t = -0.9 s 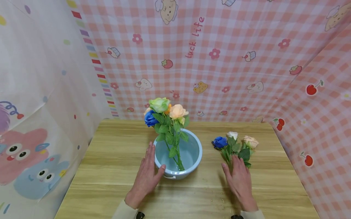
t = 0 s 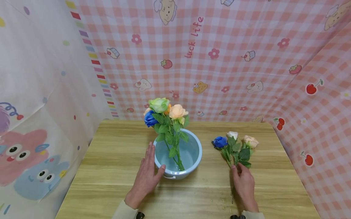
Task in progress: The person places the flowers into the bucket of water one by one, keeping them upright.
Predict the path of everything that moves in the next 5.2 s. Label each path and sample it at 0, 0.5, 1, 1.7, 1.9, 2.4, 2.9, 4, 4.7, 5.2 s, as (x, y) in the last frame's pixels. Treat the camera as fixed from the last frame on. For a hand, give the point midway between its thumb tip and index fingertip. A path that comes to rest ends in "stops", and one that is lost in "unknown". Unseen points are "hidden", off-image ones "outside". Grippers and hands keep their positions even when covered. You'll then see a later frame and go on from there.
white rose: (233, 151) (233, 151) (234, 152) (234, 149) (236, 148) (240, 142) (242, 137) (243, 129) (241, 121) (237, 114)
right hand: (232, 162) (232, 164) (231, 165) (232, 164) (233, 163) (234, 159) (235, 155) (232, 149) (227, 141) (221, 135)

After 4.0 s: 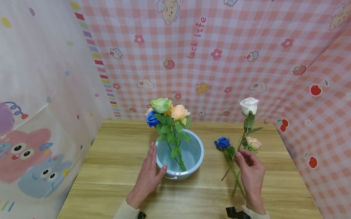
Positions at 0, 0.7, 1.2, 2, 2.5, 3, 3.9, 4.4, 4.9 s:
white rose: (246, 130) (243, 122) (240, 115) (213, 116) (201, 120) (189, 124) (181, 126) (178, 128) (178, 129)
right hand: (234, 150) (229, 142) (223, 136) (204, 135) (195, 136) (189, 138) (183, 137) (181, 141) (180, 142)

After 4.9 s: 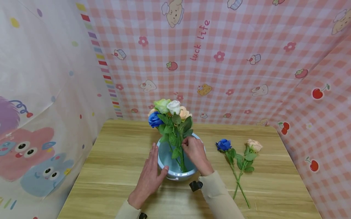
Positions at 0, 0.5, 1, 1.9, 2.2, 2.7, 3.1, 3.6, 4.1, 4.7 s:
blue rose: (230, 159) (230, 159) (230, 159) (230, 159) (230, 159) (230, 159) (230, 159) (232, 160) (234, 156) (237, 148)
right hand: (182, 143) (183, 139) (194, 141) (220, 154) (225, 158) (229, 164) (232, 169) (232, 171) (233, 167) (235, 158)

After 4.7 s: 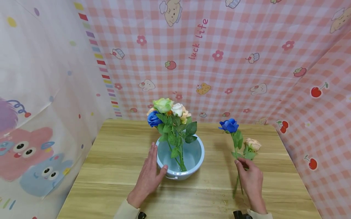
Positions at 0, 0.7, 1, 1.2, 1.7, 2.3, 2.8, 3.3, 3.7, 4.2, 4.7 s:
blue rose: (235, 147) (231, 137) (227, 133) (225, 130) (218, 120) (208, 117) (198, 127) (191, 129) (188, 129) (187, 130) (186, 131)
right hand: (234, 157) (226, 149) (222, 145) (219, 142) (211, 134) (201, 130) (192, 137) (188, 140) (184, 140) (182, 141) (182, 142)

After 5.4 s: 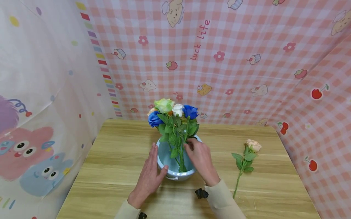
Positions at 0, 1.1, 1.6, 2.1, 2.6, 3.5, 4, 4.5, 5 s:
right hand: (185, 141) (210, 147) (224, 154) (232, 160) (236, 163) (237, 167) (236, 168) (237, 170) (240, 170)

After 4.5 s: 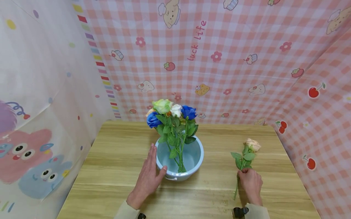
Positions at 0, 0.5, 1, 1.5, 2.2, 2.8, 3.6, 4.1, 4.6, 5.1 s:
peach rose: (244, 161) (244, 158) (244, 154) (246, 147) (244, 141) (242, 137) (229, 131) (221, 126) (209, 125) (197, 129)
right hand: (236, 170) (239, 169) (240, 167) (240, 162) (238, 156) (235, 152) (221, 146) (214, 142) (203, 142) (193, 143)

